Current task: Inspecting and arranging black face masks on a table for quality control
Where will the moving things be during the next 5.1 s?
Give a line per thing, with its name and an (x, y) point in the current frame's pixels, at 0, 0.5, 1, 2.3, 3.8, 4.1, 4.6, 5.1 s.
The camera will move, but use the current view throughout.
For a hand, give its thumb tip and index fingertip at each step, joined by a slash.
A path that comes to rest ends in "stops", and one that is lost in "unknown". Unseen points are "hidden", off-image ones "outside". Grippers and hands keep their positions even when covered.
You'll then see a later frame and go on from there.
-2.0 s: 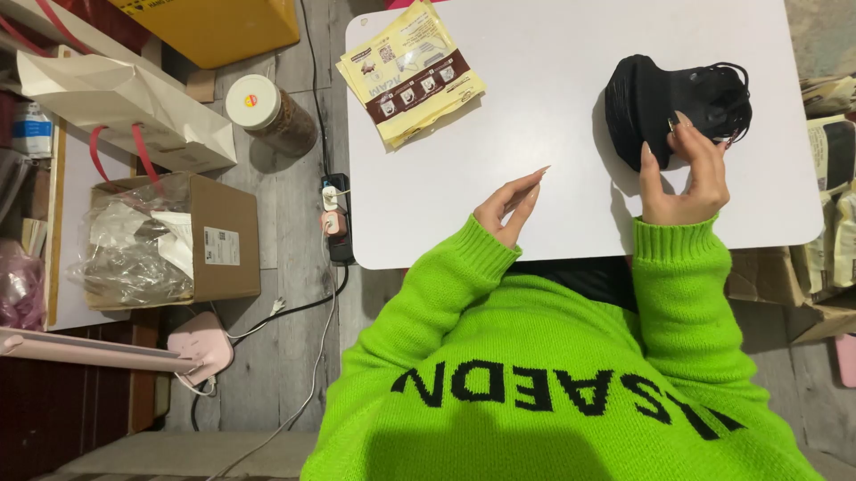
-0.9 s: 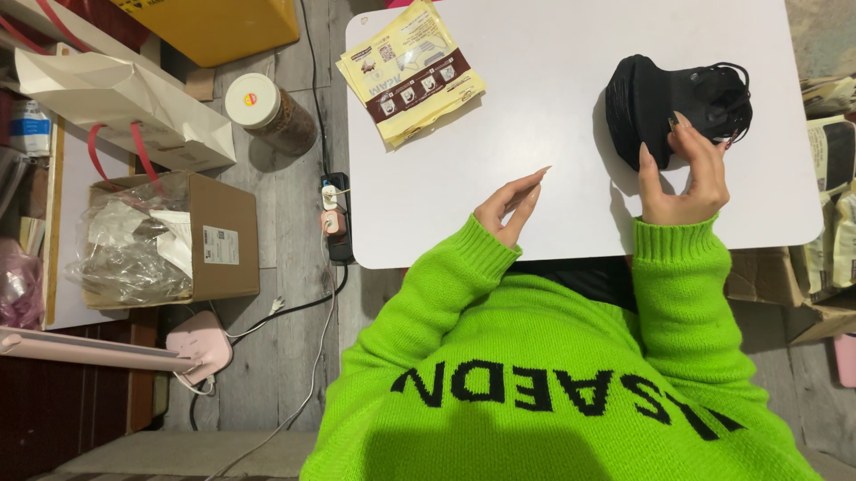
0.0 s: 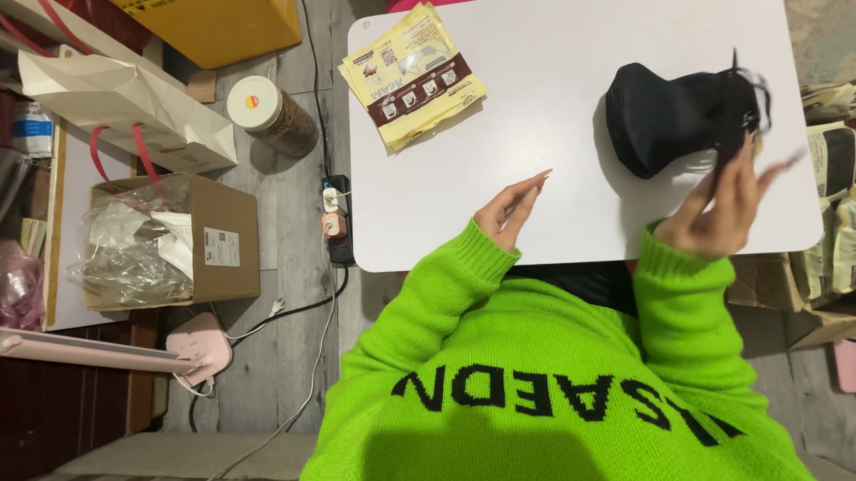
black face mask: (733, 123) (528, 179) (530, 182) (516, 184) hidden hidden hidden hidden
black face mask: (671, 118) (671, 118) (669, 114) (548, 177) (549, 206) (547, 206) (554, 207) (526, 197)
left hand: (534, 198)/(544, 180) (503, 192)/(513, 188) (521, 191)/(518, 186) (511, 190)/(509, 178) (522, 191)/(529, 189) (523, 195)/(530, 186) (548, 210)/(546, 193) (516, 183)/(520, 196)
right hand: (717, 174)/(739, 160) (536, 247)/(535, 216) (642, 152)/(681, 121) (549, 220)/(528, 210) (555, 175)/(603, 126) (546, 176)/(599, 126) (557, 209)/(578, 165) (532, 228)/(528, 234)

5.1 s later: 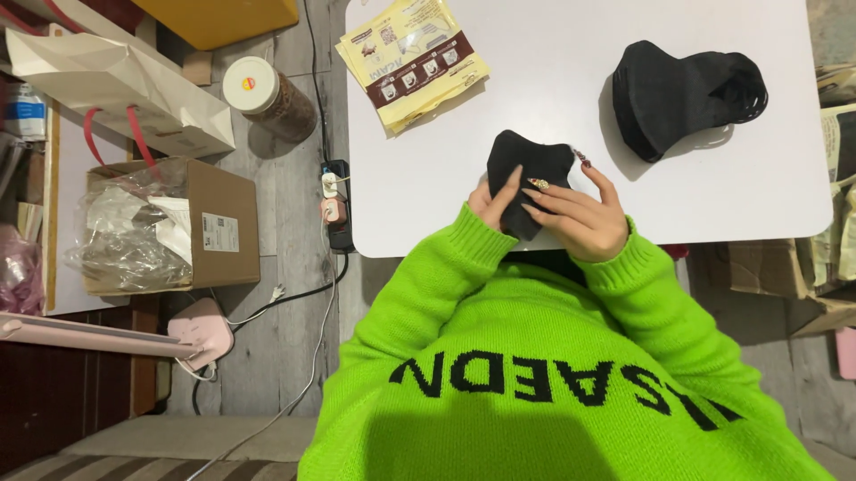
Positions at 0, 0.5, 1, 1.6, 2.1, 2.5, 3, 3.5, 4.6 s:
black face mask: (678, 96) (678, 96) (678, 91) (553, 163) (535, 171) (537, 171) (539, 174) (539, 179) (534, 174)
black face mask: hidden hidden hidden (675, 93) (675, 93) (675, 93) (675, 93) (675, 93) (604, 136)
left hand: (516, 166)/(521, 180) (495, 171)/(502, 156) (496, 165)/(511, 161) (497, 175)/(500, 158) (497, 168)/(520, 159) (497, 162)/(525, 162) (514, 174)/(524, 157) (505, 173)/(517, 155) (504, 173)/(511, 152)
right hand: (532, 212)/(528, 218) (630, 149)/(664, 120) (653, 139)/(669, 126) (536, 212)/(528, 203) (523, 226)/(512, 222) (522, 229)/(513, 226) (517, 239)/(516, 220) (640, 147)/(672, 119) (583, 175)/(581, 189)

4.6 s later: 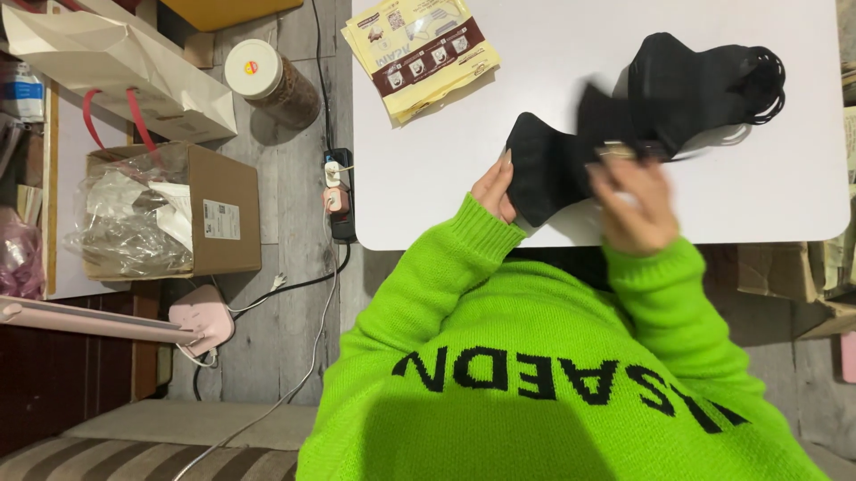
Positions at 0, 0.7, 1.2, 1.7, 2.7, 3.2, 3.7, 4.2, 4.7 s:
black face mask: (619, 131) (549, 161) (550, 164) (549, 180) (546, 164) stops
right hand: (595, 171)/(591, 185) (530, 217)/(521, 204) (529, 223)/(518, 210) (547, 231)/(561, 131) (660, 141)/(676, 115) (675, 139)/(686, 124) (685, 138)/(693, 123) (666, 143)/(695, 121) (664, 145)/(698, 119)

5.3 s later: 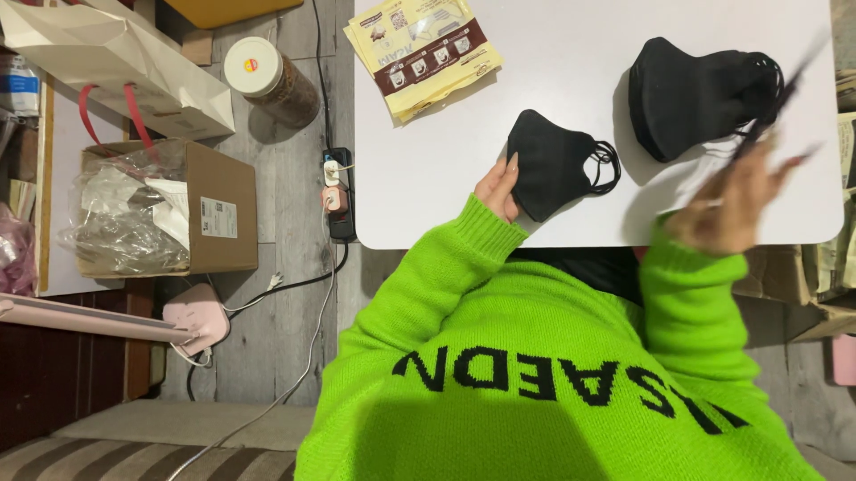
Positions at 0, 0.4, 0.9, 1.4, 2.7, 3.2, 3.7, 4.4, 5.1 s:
black face mask: (769, 118) (557, 158) (556, 158) (548, 163) hidden hidden hidden hidden hidden
black face mask: (695, 96) (695, 96) (695, 96) (695, 96) (566, 153) (554, 159) (580, 180) (560, 176) (560, 177)
left hand: (516, 166)/(523, 146) (514, 161)/(519, 146) (516, 164)/(518, 146) (525, 164)/(524, 138) (512, 165)/(512, 146) (515, 166)/(516, 145) (546, 201)/(551, 172) (537, 180)/(534, 161) (536, 180)/(534, 157)
right hand: (698, 217)/(746, 169) (544, 202)/(538, 190) (538, 212)/(528, 191) (564, 207)/(570, 172) (566, 198)/(549, 185) (535, 213)/(526, 195) (584, 210)/(625, 179) (681, 155)/(727, 130) (665, 149)/(678, 135)

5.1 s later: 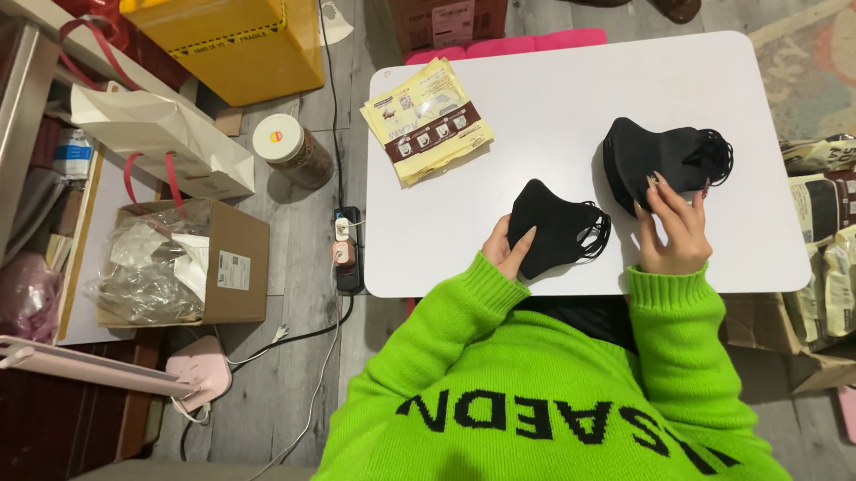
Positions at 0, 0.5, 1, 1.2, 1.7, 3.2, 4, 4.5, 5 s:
black face mask: (662, 160) (665, 159) (551, 206) (547, 211) (545, 213) (538, 230) (548, 232) stops
left hand: (531, 231)/(528, 211) (530, 229)/(529, 210) (527, 228)/(519, 204) (524, 233)/(515, 206) (512, 226)/(509, 204) (517, 221)/(524, 205) (521, 225)/(525, 210) (512, 225)/(520, 211) (512, 223)/(522, 211)
right hand: (642, 204)/(650, 192) (658, 203)/(664, 198) (550, 250)/(539, 249) (543, 259)/(532, 255) (538, 253)/(526, 249) (521, 285)/(539, 225) (546, 276)/(591, 184) (638, 203)/(652, 182) (640, 199)/(644, 196)

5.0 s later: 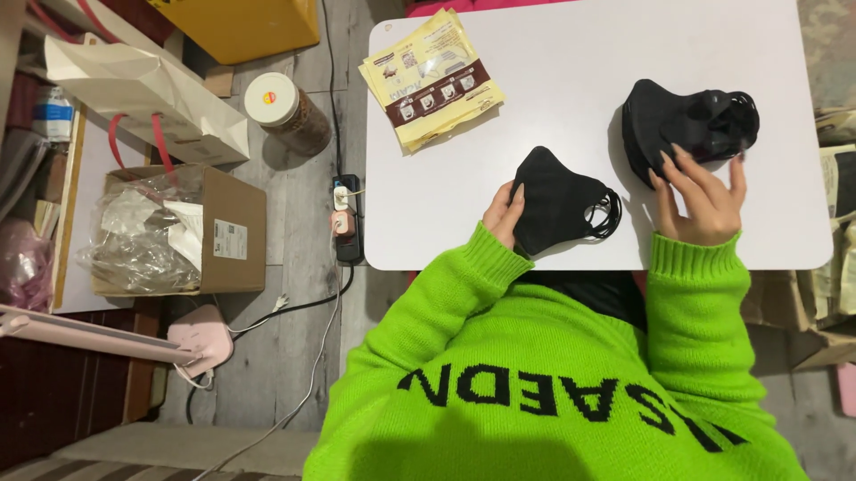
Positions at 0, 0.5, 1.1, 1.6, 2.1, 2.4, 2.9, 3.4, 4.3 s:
black face mask: (682, 128) (701, 126) (752, 164) (568, 191) (557, 193) (553, 198) stops
right hand: (659, 168)/(664, 165) (690, 164)/(691, 152) (730, 206)/(750, 185) (558, 235)/(533, 232) (555, 241)/(525, 237) (540, 258)/(535, 236) (554, 256)/(560, 166) (643, 169)/(668, 145) (671, 159)/(706, 133)

